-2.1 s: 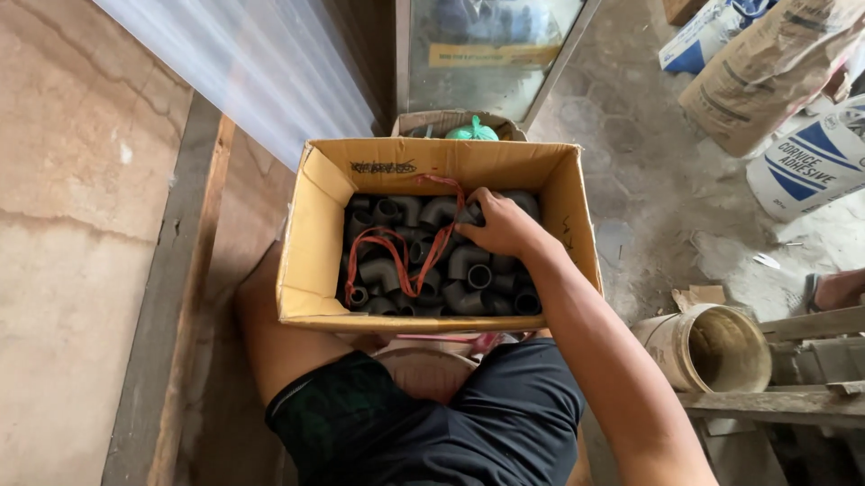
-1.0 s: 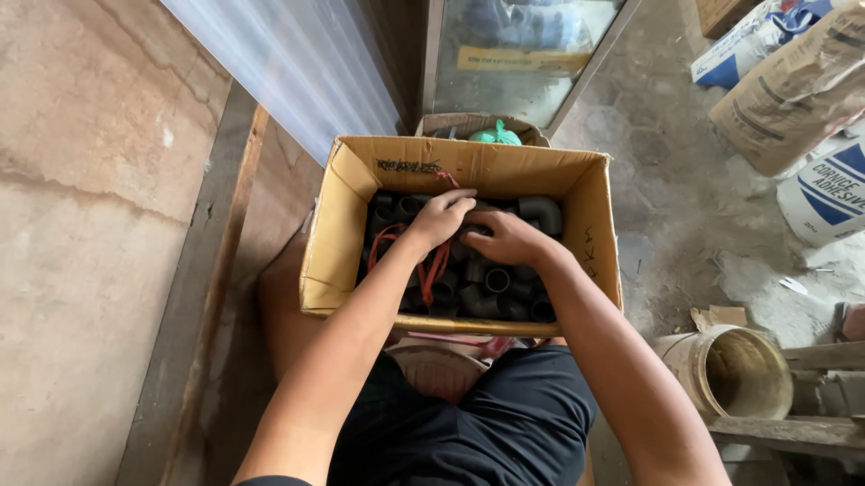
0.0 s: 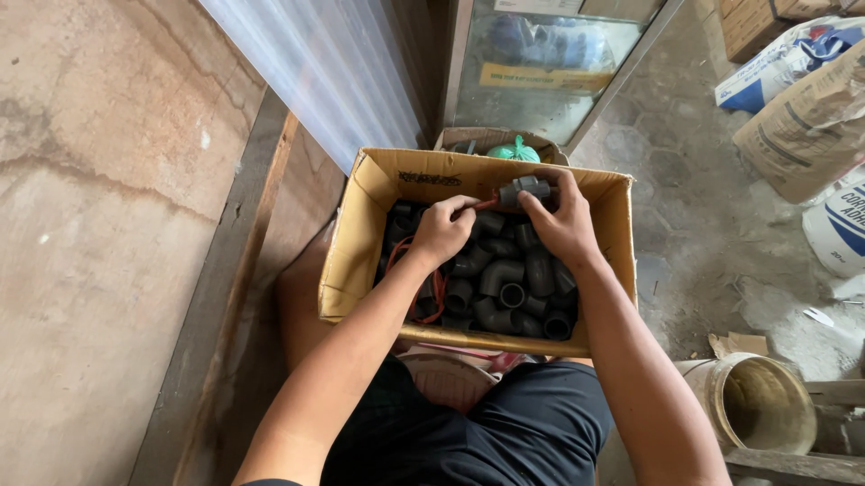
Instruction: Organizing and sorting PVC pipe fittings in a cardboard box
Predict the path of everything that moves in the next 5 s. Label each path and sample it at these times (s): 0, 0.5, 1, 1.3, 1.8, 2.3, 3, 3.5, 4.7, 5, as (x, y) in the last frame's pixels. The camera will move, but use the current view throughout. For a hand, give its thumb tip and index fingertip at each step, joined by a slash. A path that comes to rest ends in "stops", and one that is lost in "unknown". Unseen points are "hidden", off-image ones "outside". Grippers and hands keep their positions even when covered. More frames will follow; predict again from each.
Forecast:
red plastic string: (432, 283) (432, 278) (436, 282) (430, 282) (433, 288) (433, 281) (454, 261) (403, 256) (530, 200) (505, 210)
gray PVC union fitting: (523, 193) (515, 206) (512, 201) (517, 198) (501, 206) (484, 211) (488, 218) (490, 232) hidden hidden
left hand: (472, 207)/(482, 200) (476, 217)/(486, 209) (468, 202)/(474, 198) (461, 205)/(471, 203) (473, 212)/(474, 192) (472, 219)/(477, 214) (471, 213)/(480, 205) (503, 246)/(497, 201) (496, 222)/(499, 226) (488, 211)/(498, 207)
right hand: (519, 195)/(538, 170) (509, 204)/(519, 187) (515, 192)/(520, 189) (519, 187)/(527, 181) (496, 203)/(514, 184) (515, 198)/(506, 201) (549, 174)/(537, 182) (528, 204)/(518, 210) (591, 163)/(586, 177) (529, 199)/(542, 163)

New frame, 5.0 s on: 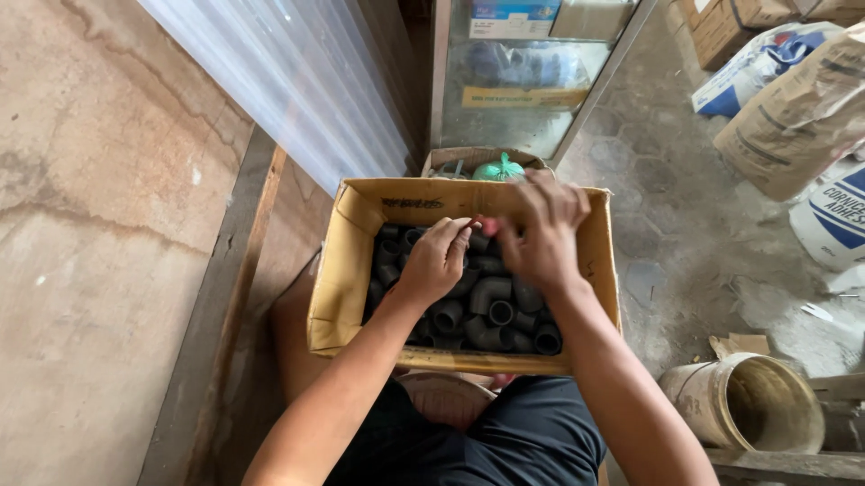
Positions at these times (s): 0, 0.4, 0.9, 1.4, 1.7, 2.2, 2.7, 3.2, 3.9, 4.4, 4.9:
red plastic string: (487, 225) (489, 302) (509, 215) (494, 296) (495, 219) (501, 200) (508, 212) (499, 290) (479, 251) (481, 277) (487, 302)
left hand: (467, 228)/(477, 223) (469, 233)/(477, 227) (476, 243)/(474, 242) (464, 232)/(471, 235) (476, 247)/(477, 244) (464, 229)/(465, 224) (467, 231)/(470, 225) (465, 232)/(468, 232) (477, 229)/(466, 232) (471, 256)/(458, 223) (466, 262)/(460, 230)
right hand: (503, 214)/(512, 178) (474, 234)/(479, 219) (543, 199)/(544, 193) (465, 235)/(473, 201) (502, 213)/(506, 205) (537, 200)/(550, 169) (464, 238)/(455, 202) (471, 234)/(480, 229) (490, 204)/(502, 215) (499, 231)/(507, 235) (471, 261)/(463, 225)

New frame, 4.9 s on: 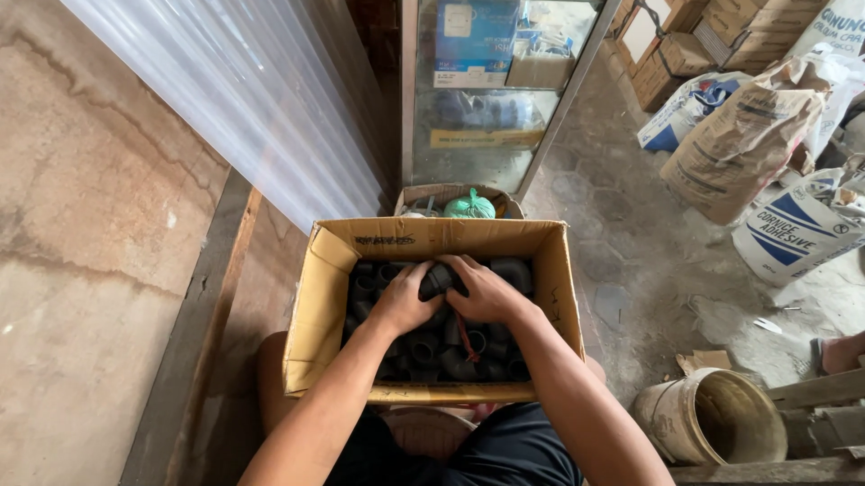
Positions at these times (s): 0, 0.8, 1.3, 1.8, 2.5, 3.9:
red plastic string: (464, 331) (444, 322) (441, 317) (441, 322) (438, 317) (426, 246)
gray PVC union fitting: (437, 279) (442, 279) (441, 275) (441, 279) (443, 282) (476, 229)
left hand: (441, 293)/(435, 263) (427, 288)/(417, 279) (425, 284)/(417, 274) (421, 284)/(417, 278) (418, 276)/(415, 280) (378, 273)/(370, 270)
right hand: (446, 292)/(438, 258) (446, 272)/(455, 261) (450, 267)/(460, 264) (460, 293)/(454, 268) (452, 295)/(456, 276) (479, 243)/(500, 213)

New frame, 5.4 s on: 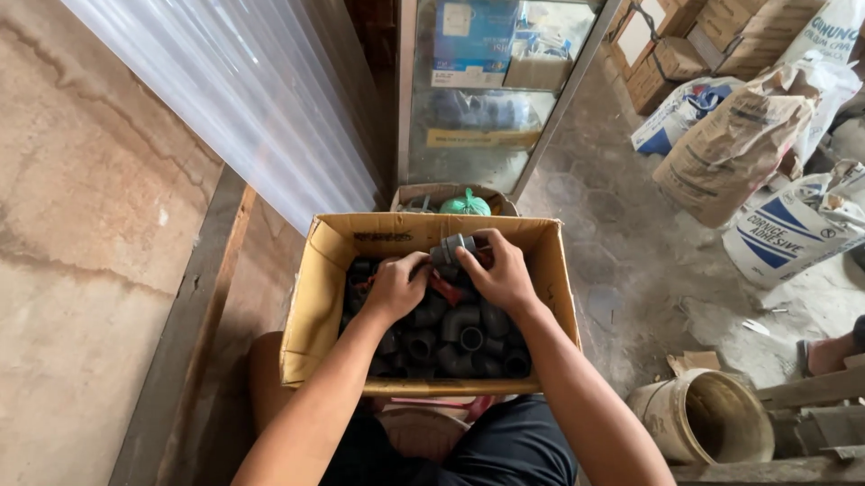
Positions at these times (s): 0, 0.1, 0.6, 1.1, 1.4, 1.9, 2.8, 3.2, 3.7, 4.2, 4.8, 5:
red plastic string: (441, 285) (438, 280) (428, 235) (428, 230) (429, 241) (421, 237) (437, 230) (443, 254) (448, 262) (445, 260) (438, 272) (436, 271)
gray PVC union fitting: (456, 250) (465, 243) (524, 218) (523, 222) (515, 243) (533, 241) (465, 289) (464, 276) (467, 274) (477, 264) (485, 261) (488, 260)
left hand: (428, 263)/(436, 259) (422, 259)/(427, 259) (387, 263)/(383, 259) (394, 263)/(388, 259) (395, 252)/(392, 252) (357, 232)/(364, 229) (411, 245)/(416, 250) (430, 259)/(436, 263) (429, 273)/(431, 281) (421, 282)/(415, 285) (416, 304)/(402, 301) (413, 309)/(398, 302)
right hand: (458, 251)/(473, 235) (466, 244)/(484, 231) (535, 215)/(545, 214) (533, 218)/(544, 215) (493, 246)/(522, 232) (526, 226)/(533, 216) (448, 302)/(458, 279) (443, 286)/(445, 248) (453, 282)/(448, 239) (459, 268)/(459, 227) (464, 261)/(463, 225) (468, 257)/(468, 221)

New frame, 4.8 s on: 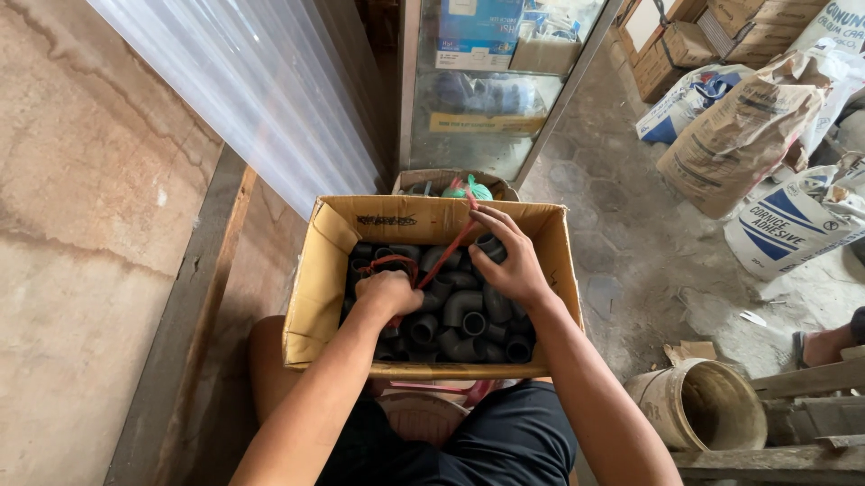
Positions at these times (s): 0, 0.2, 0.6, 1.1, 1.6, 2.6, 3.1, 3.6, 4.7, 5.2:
red plastic string: (442, 259) (441, 258) (453, 253) (434, 274) (433, 287) (433, 270) (426, 284) (432, 287) (426, 283) (425, 285)
gray PVC union fitting: (491, 248) (494, 247) (476, 263) (461, 282) (471, 258) (477, 232) (463, 244) (464, 245) (450, 245) (448, 245)
left hand: (419, 291)/(404, 288) (416, 296)/(400, 289) (419, 261)/(413, 249) (438, 246)/(437, 242) (441, 259)/(443, 259) (438, 252)/(440, 254) (440, 255)/(445, 259) (458, 258)/(459, 254) (442, 245)/(451, 247) (437, 247)/(440, 245)
right hand: (469, 249)/(469, 212) (474, 245)/(474, 208) (458, 267)/(450, 234) (445, 296)/(431, 265) (453, 259)/(455, 240) (463, 241)/(492, 231) (451, 251)/(476, 243) (452, 249)/(475, 243) (457, 251)/(450, 242) (454, 260)/(450, 247)

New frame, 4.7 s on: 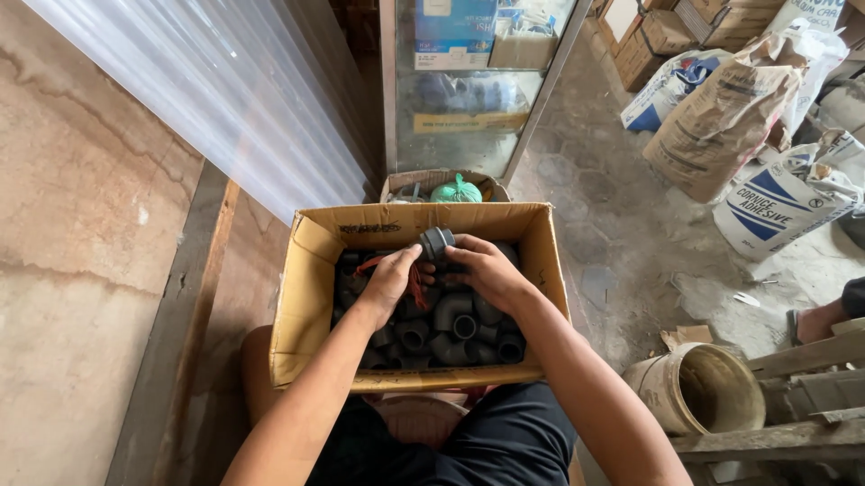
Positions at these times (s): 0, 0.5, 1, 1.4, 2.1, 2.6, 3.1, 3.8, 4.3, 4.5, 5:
red plastic string: (414, 283) (413, 286) (407, 290) (407, 291) (407, 288) (441, 242) (478, 234) (458, 249) (445, 250) (377, 264) (453, 245)
gray PVC union fitting: (435, 244) (434, 244) (430, 251) (429, 252) (429, 254) (416, 250) (395, 261) hidden hidden hidden hidden
left hand: (427, 245)/(437, 246) (423, 247)/(426, 245) (421, 246)/(425, 246) (415, 246)/(415, 248) (413, 250)/(412, 250) (399, 246)/(391, 241) (395, 269)/(383, 249) (445, 271)/(438, 271) (434, 254)/(441, 251) (433, 255)/(439, 252) (433, 266)/(433, 263)
right hand: (442, 250)/(435, 242) (440, 259)/(436, 246) (435, 259)/(433, 251) (439, 256)/(442, 252) (440, 257)/(444, 256) (476, 218)/(471, 225) (558, 196)/(549, 184) (529, 215)/(559, 167) (463, 240)/(488, 189) (442, 257)/(441, 240) (497, 217)/(493, 226)

